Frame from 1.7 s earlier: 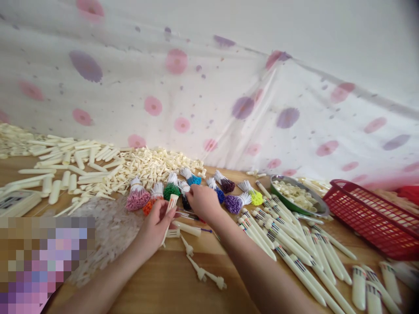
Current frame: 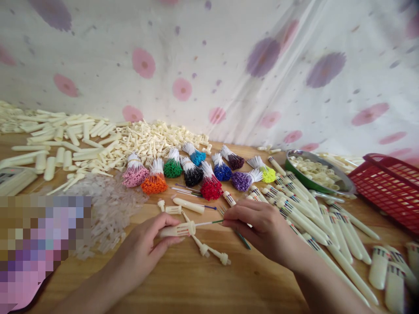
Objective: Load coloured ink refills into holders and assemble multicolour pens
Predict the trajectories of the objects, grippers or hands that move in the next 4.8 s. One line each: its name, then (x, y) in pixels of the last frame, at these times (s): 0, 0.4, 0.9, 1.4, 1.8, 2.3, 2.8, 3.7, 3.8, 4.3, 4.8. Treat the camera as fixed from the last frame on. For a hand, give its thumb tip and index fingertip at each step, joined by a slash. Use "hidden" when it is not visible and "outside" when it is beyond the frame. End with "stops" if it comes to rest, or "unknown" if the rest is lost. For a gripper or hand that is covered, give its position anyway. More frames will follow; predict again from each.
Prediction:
cream slotted pen barrel: (177, 230) (179, 233) (180, 239) (179, 234) (179, 229) (178, 232) (181, 235) (184, 242) (184, 242) (185, 243) (182, 238)
teal metal tweezers: (238, 233) (238, 233) (232, 223) (229, 217) (224, 206) (212, 237) (210, 241) (218, 240) (216, 240) (215, 242) (209, 247)
green-tipped ink refill: (208, 223) (206, 227) (199, 233) (189, 229) (186, 223) (182, 235) (185, 238) hidden hidden hidden hidden
left hand: (178, 237)/(179, 230) (178, 240)/(182, 233) (187, 245)/(186, 241) (184, 240)/(181, 235) (180, 233)/(182, 228) (179, 235)/(180, 229) (180, 239)/(182, 231) (180, 247)/(189, 237) (181, 246)/(190, 235) (181, 246)/(190, 236) (177, 243)/(184, 231)
right hand: (228, 220)/(225, 225) (223, 224)/(221, 230) (205, 240)/(206, 230) (228, 221)/(235, 212) (235, 214)/(229, 213) (225, 240)/(232, 255) (222, 242)/(228, 262) (240, 242)/(232, 245) (236, 243)/(229, 246) (232, 245)/(227, 249) (228, 258)/(221, 257)

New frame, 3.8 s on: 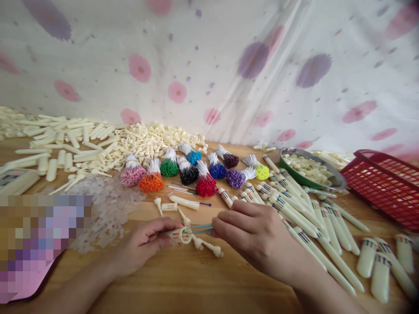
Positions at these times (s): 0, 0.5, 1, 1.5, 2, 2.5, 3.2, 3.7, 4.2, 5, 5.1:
cream slotted pen barrel: (178, 235) (179, 236) (176, 232) (174, 229) (174, 230) (175, 231) (175, 232) (171, 226) (174, 230) (165, 216) (167, 221)
teal metal tweezers: (203, 229) (202, 231) (197, 235) (199, 229) (199, 231) (199, 233) (199, 237) (194, 228) (194, 237) (212, 211) (215, 216)
left hand: (175, 238)/(184, 229) (175, 239)/(184, 229) (172, 236)/(178, 225) (170, 232)/(173, 227) (173, 233)/(173, 227) (169, 232)/(173, 228) (170, 233)/(173, 230) (169, 228)/(168, 224) (171, 232)/(173, 228) (169, 223)/(164, 219) (171, 225)/(165, 222)
right hand: (222, 232)/(218, 236) (219, 233)/(216, 238) (214, 245)/(210, 245) (215, 237)/(213, 240) (210, 234)/(212, 244) (207, 236)/(208, 242) (205, 239)/(206, 248) (203, 228)/(207, 240) (205, 240)/(208, 257) (214, 208)/(215, 207) (209, 211)/(207, 204)

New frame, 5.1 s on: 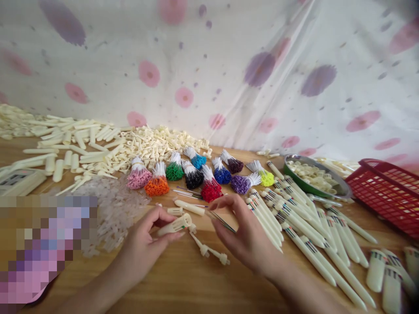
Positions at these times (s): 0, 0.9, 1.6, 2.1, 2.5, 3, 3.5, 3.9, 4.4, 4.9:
cream slotted pen barrel: (174, 226) (171, 222) (167, 220) (169, 221) (167, 220) (169, 219) (168, 219) (168, 217) (174, 225) (177, 233)
teal metal tweezers: (223, 222) hidden (214, 218) stops
black-tipped ink refill: hidden hidden hidden hidden hidden hidden (197, 174) (195, 183) (206, 228) (206, 236)
left hand: (178, 230)/(172, 227) (174, 225)/(171, 224) (171, 223)/(166, 221) (172, 224)/(168, 221) (172, 222)/(167, 219) (172, 222)/(168, 219) (173, 222)/(167, 220) (169, 220)/(166, 217) (171, 226)/(172, 223) (172, 232)/(177, 231)
right hand: (217, 217)/(215, 210) (206, 232)/(198, 217) (196, 171)/(201, 175) (199, 167)/(196, 169) (202, 170)/(202, 171) (199, 172)/(201, 172) (196, 177)/(197, 181) (210, 196)/(217, 204) (228, 229)/(235, 233) (221, 236)/(230, 240)

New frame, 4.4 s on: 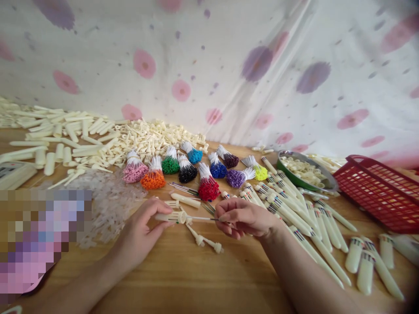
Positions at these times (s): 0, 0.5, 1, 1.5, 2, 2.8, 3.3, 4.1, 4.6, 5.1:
cream slotted pen barrel: (170, 217) (174, 225) (174, 226) (172, 225) (172, 224) (173, 224) (173, 223) (172, 221) (172, 225) (175, 224)
teal metal tweezers: (212, 212) (212, 212) (212, 212) (212, 212) (212, 212) (212, 212) (212, 212) (215, 209) (215, 208) (200, 234)
black-tipped ink refill: (202, 219) (201, 226) (202, 229) (182, 225) (180, 224) (179, 224) (178, 224) hidden hidden hidden
left hand: (168, 218)/(169, 215) (169, 223)/(173, 222) (170, 226)/(173, 224) (170, 226)/(173, 224) (170, 225)/(172, 222) (170, 225)/(174, 223) (167, 222)/(174, 223) (173, 225)/(171, 219) (174, 226)/(168, 221) (170, 221)/(168, 222)
right hand: (222, 220)/(229, 223) (216, 226)/(224, 230) (217, 230)/(225, 230) (189, 221)/(196, 235) (196, 231)/(183, 227) (191, 229)/(182, 228) (185, 226)/(178, 231) (202, 215)/(198, 219) (223, 214)/(223, 219) (205, 236)/(205, 243)

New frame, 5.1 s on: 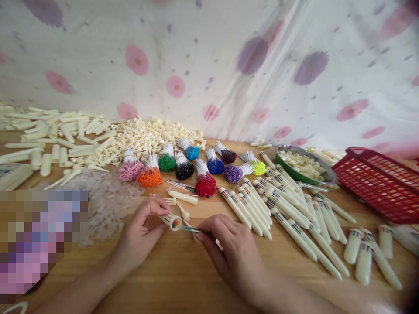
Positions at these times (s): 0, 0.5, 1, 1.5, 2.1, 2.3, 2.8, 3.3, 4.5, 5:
cream slotted pen barrel: (171, 221) (175, 220) (176, 221) (176, 225) (181, 227) (183, 228) (172, 219) (160, 209) stops
teal metal tweezers: (192, 229) (196, 230) (197, 229) (199, 228) (202, 228) (203, 229) (213, 227) (221, 222) stops
left hand: (165, 218)/(164, 219) (167, 218)/(168, 219) (173, 219)/(174, 220) (176, 226)/(184, 217) (176, 230)/(188, 220) (175, 229)/(189, 221) (169, 220)/(168, 218) (163, 211)/(156, 209) (164, 213)/(158, 212) (151, 209)/(156, 207)
right hand: (200, 231)/(200, 238) (199, 231)/(198, 237) (203, 230)/(202, 238) (210, 229)/(208, 237) (216, 229)/(213, 239) (216, 231)/(215, 242) (215, 227)/(211, 221) (214, 204)/(220, 207) (191, 147)/(191, 147) (223, 203)/(232, 210)

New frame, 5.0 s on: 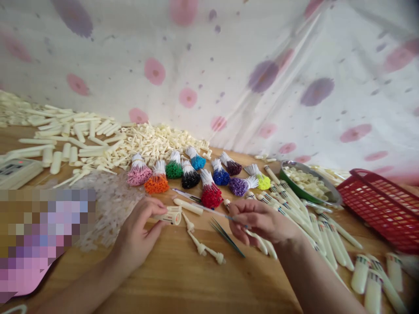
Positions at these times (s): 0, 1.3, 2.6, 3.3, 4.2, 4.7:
cream slotted pen barrel: (166, 217) (179, 230) (188, 233) (190, 234) (180, 228) (174, 222)
teal metal tweezers: (227, 238) hidden (211, 232) (211, 233) (226, 228) (232, 232)
light-blue-tipped ink refill: (211, 211) (186, 232) (186, 235) (188, 235) (181, 231) (177, 223)
left hand: (159, 217)/(164, 216) (174, 229)/(177, 229) (178, 236)/(194, 225) (179, 237)/(196, 226) (176, 227)/(181, 226) (175, 225)/(174, 220)
right hand: (234, 218)/(243, 226) (209, 219)/(212, 236) (224, 239)/(217, 231) (224, 238)/(214, 234) (221, 225)/(217, 222) (220, 191)/(221, 196)

